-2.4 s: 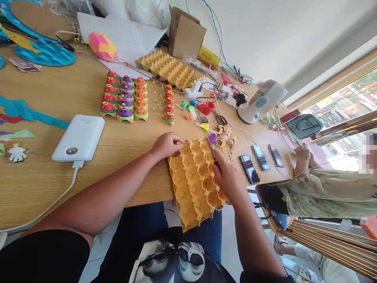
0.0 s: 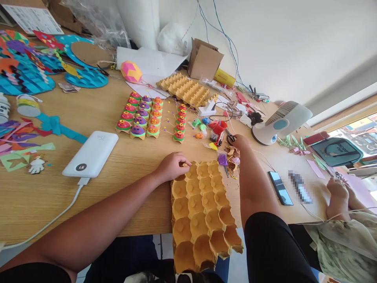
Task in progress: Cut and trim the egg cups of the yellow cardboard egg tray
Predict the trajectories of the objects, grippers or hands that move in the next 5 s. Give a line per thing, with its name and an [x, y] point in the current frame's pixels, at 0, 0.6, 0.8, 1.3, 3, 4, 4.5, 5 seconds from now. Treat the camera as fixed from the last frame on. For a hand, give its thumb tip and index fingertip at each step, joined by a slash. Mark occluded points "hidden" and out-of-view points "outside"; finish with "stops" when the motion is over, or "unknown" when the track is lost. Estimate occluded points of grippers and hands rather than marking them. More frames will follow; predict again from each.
yellow cardboard egg tray: [204, 212] [202, 215] [202, 215] [200, 215] hidden [191, 120] [200, 128] [214, 147]
black-handled scissors: hidden [249, 154] [258, 228] [250, 245] [226, 190] [204, 181] [204, 182] [203, 215]

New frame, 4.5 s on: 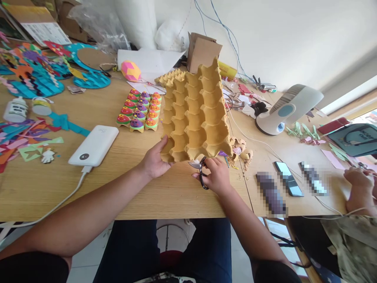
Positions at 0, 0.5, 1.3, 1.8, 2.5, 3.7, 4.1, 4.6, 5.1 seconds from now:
yellow cardboard egg tray: [196, 116] [210, 135] [210, 143] [211, 142] [211, 145] [205, 148] [206, 149] [211, 146] [215, 158]
black-handled scissors: [201, 171] [199, 200] [199, 206] [204, 209] [208, 211] [210, 203] [210, 205] [207, 211] [208, 219]
left hand: [169, 134]/[181, 132] [181, 145]/[192, 146] [182, 153]/[194, 154] [188, 161]/[197, 157] [191, 166]/[198, 160] [189, 163]/[197, 160] [191, 162]/[198, 159] [191, 165]/[200, 164] [193, 168]/[201, 170]
right hand: [192, 172]/[201, 169] [191, 197]/[201, 206] [194, 203]/[203, 213] [198, 206]/[208, 217] [199, 206]/[212, 218] [200, 200]/[209, 214] [200, 200]/[208, 213] [198, 207]/[208, 220] [197, 215]/[206, 226]

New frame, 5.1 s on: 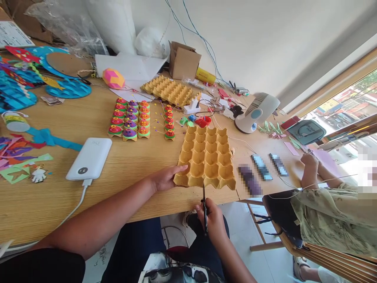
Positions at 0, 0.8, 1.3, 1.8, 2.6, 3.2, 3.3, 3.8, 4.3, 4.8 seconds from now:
black-handled scissors: [204, 208] [205, 214] [204, 215] [205, 215] [205, 212] [205, 212] [205, 213] [204, 211] [204, 213] [207, 219]
left hand: [189, 168]/[195, 169] [191, 175]/[196, 176] [193, 178]/[197, 177] [194, 182]/[199, 182] [194, 180]/[198, 181] [193, 180]/[197, 179] [193, 179]/[197, 179] [194, 179]/[197, 178] [194, 179]/[198, 177] [192, 182]/[198, 176]
right hand: [195, 206]/[203, 213] [197, 214]/[202, 221] [198, 213]/[200, 221] [198, 210]/[202, 220] [198, 208]/[202, 219] [197, 208]/[202, 218] [197, 208]/[202, 218] [197, 205]/[203, 217] [196, 210]/[204, 220] [200, 215]/[199, 224]

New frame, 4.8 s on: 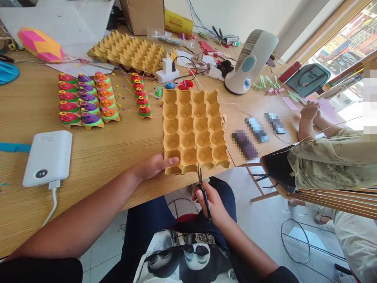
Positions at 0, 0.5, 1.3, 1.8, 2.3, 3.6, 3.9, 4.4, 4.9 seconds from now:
yellow cardboard egg tray: [194, 130] [193, 123] [195, 128] [190, 120] [198, 118] [199, 115] [200, 113] [200, 115] [195, 111]
left hand: [179, 159]/[187, 152] [183, 164]/[187, 149] [179, 161]/[186, 149] [179, 158]/[183, 142] [182, 167]/[184, 146] [184, 170]/[187, 155] [183, 171]/[187, 157] [183, 169]/[186, 153] [180, 157]/[183, 146]
right hand: [195, 189]/[196, 197] [197, 188]/[199, 198] [195, 191]/[205, 195] [198, 198]/[204, 203] [198, 192]/[204, 201] [196, 181]/[199, 192] [195, 182]/[198, 192] [197, 182]/[199, 192] [195, 191]/[196, 199]

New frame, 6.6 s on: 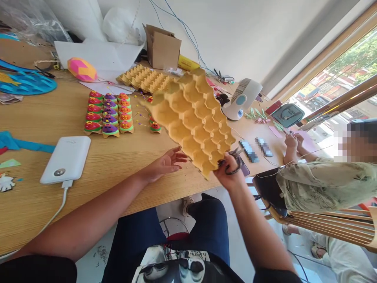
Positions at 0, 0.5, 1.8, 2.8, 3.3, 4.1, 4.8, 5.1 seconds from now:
yellow cardboard egg tray: [193, 122] [186, 135] [195, 153] [193, 152] [193, 153] [194, 152] [195, 153] [191, 145]
black-handled scissors: [231, 161] [211, 178] [200, 202] [198, 197] [198, 196] [198, 197] [212, 208] [217, 213]
left hand: [179, 167]/[184, 151] [178, 164]/[181, 148] [180, 173]/[186, 164] [180, 168]/[186, 160] [180, 169]/[186, 161] [179, 170]/[185, 161] [180, 173]/[186, 161] [181, 171]/[184, 155]
right hand: [223, 150]/[224, 158] [204, 173]/[201, 177] [193, 199]/[196, 203] [192, 194]/[196, 202] stops

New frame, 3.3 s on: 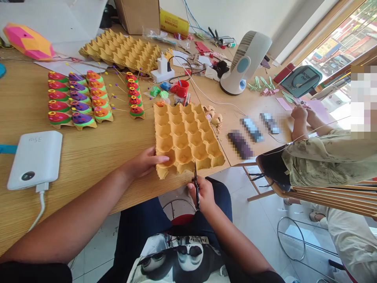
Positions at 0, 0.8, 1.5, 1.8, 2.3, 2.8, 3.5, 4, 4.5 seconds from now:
yellow cardboard egg tray: [186, 138] [186, 137] [187, 138] [181, 129] [156, 91] [186, 149] [176, 157] stops
black-handled scissors: [196, 185] [196, 185] [212, 195] [218, 199] [230, 190] [237, 191] [226, 165] [213, 151] [216, 152]
left hand: [170, 159]/[179, 148] [169, 160]/[178, 149] [171, 164]/[179, 149] [171, 161]/[176, 141] [167, 148]/[159, 125] [143, 145]/[154, 142] [151, 149]/[154, 135] [160, 151]/[161, 136] [163, 156]/[161, 139]

